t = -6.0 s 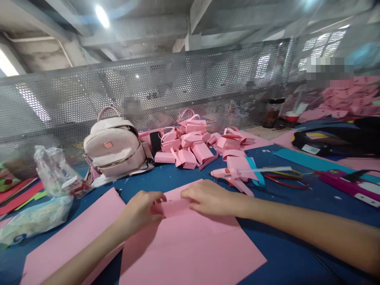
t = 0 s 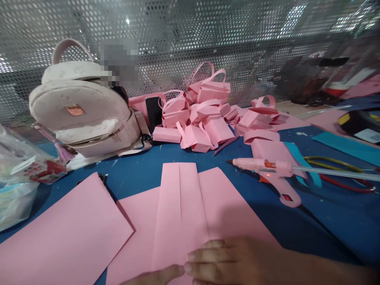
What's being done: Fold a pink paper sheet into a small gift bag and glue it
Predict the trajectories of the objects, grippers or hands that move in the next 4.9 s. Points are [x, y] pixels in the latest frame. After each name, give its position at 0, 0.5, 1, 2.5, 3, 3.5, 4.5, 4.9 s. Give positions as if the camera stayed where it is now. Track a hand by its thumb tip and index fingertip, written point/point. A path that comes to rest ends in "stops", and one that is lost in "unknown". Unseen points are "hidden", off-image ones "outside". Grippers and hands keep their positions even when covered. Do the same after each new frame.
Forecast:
creased pink paper sheet: hidden [181, 233] [183, 239] outside [180, 269] [181, 261] [171, 258] [183, 266]

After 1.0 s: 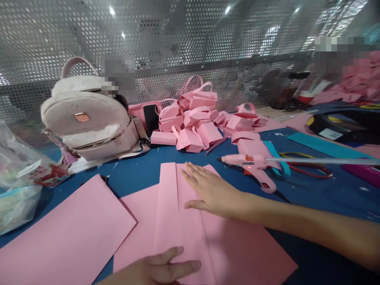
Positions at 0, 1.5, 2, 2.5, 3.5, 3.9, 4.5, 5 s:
creased pink paper sheet: [181, 226] [184, 262] [179, 244] [179, 238] [171, 236] [181, 240] [188, 219] [187, 227]
right hand: [183, 208]/[182, 171] outside [190, 247]/[180, 245] unknown

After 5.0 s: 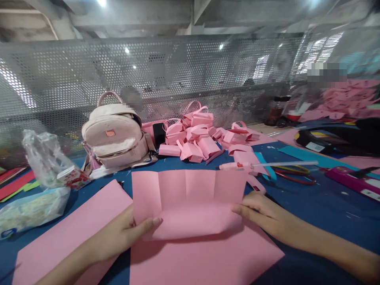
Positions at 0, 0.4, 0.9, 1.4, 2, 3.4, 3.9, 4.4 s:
creased pink paper sheet: [190, 210] [193, 233] [188, 226] [189, 224] [188, 225] [184, 216] [183, 210] [184, 216]
left hand: [161, 214]/[166, 211] [169, 238]/[175, 250] [158, 201]/[155, 176] [196, 271]/[207, 246] [185, 265]/[199, 233] [179, 243]/[190, 232] unknown
right hand: [234, 205]/[242, 220] [235, 239]/[222, 239] [217, 209]/[214, 206] [218, 205]/[205, 183] [224, 203]/[204, 191] [196, 226]/[178, 211] [196, 217]/[181, 212] [198, 221]/[183, 212]

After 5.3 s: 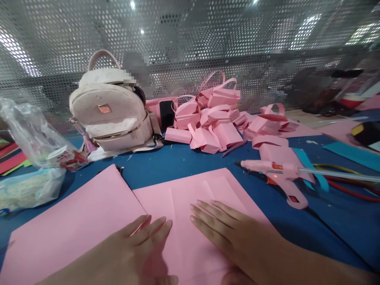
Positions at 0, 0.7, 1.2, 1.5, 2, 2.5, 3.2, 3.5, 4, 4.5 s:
creased pink paper sheet: [193, 234] [200, 238] [213, 234] [218, 223] [217, 227] [219, 259] [223, 263] [222, 270] [206, 250] [207, 251]
left hand: [169, 271]/[171, 236] outside/[210, 274] [225, 267]/[234, 247] [226, 245]/[241, 222] [217, 263]/[244, 225] [193, 199]/[190, 168] [215, 251]/[217, 213] [211, 232]/[203, 248] [184, 202]/[184, 217] [186, 205]/[190, 214]
right hand: outside/[191, 222] outside/[197, 225] [261, 226]/[229, 215] [276, 224]/[252, 214] [276, 200]/[240, 171] [254, 217]/[223, 189] [209, 199]/[201, 188] [210, 209]/[203, 192] [218, 207]/[214, 182] [216, 208]/[218, 188]

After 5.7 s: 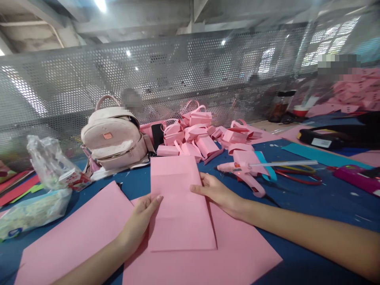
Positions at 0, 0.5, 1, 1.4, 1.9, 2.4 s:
creased pink paper sheet: [178, 202] [175, 197] [175, 197] [177, 200] [185, 211] [186, 211]
left hand: [165, 193]/[163, 206] [162, 192]/[164, 199] [161, 191]/[160, 205] [164, 194]/[168, 200] [165, 194]/[172, 193] [165, 195]/[169, 201]
right hand: [190, 189]/[185, 178] [187, 203]/[181, 186] [187, 203]/[182, 186] [186, 197]/[184, 187] [186, 196]/[186, 185] [187, 193]/[187, 184]

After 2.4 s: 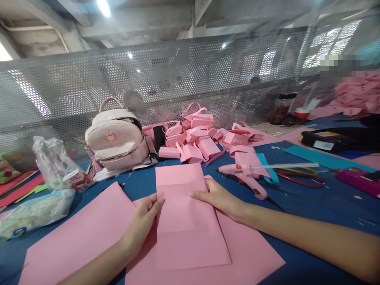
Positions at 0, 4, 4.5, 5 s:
creased pink paper sheet: [188, 212] [172, 203] [169, 201] [168, 200]
right hand: [189, 194]/[189, 186] [187, 189]/[204, 204] [186, 199]/[207, 208] [185, 201]/[209, 209]

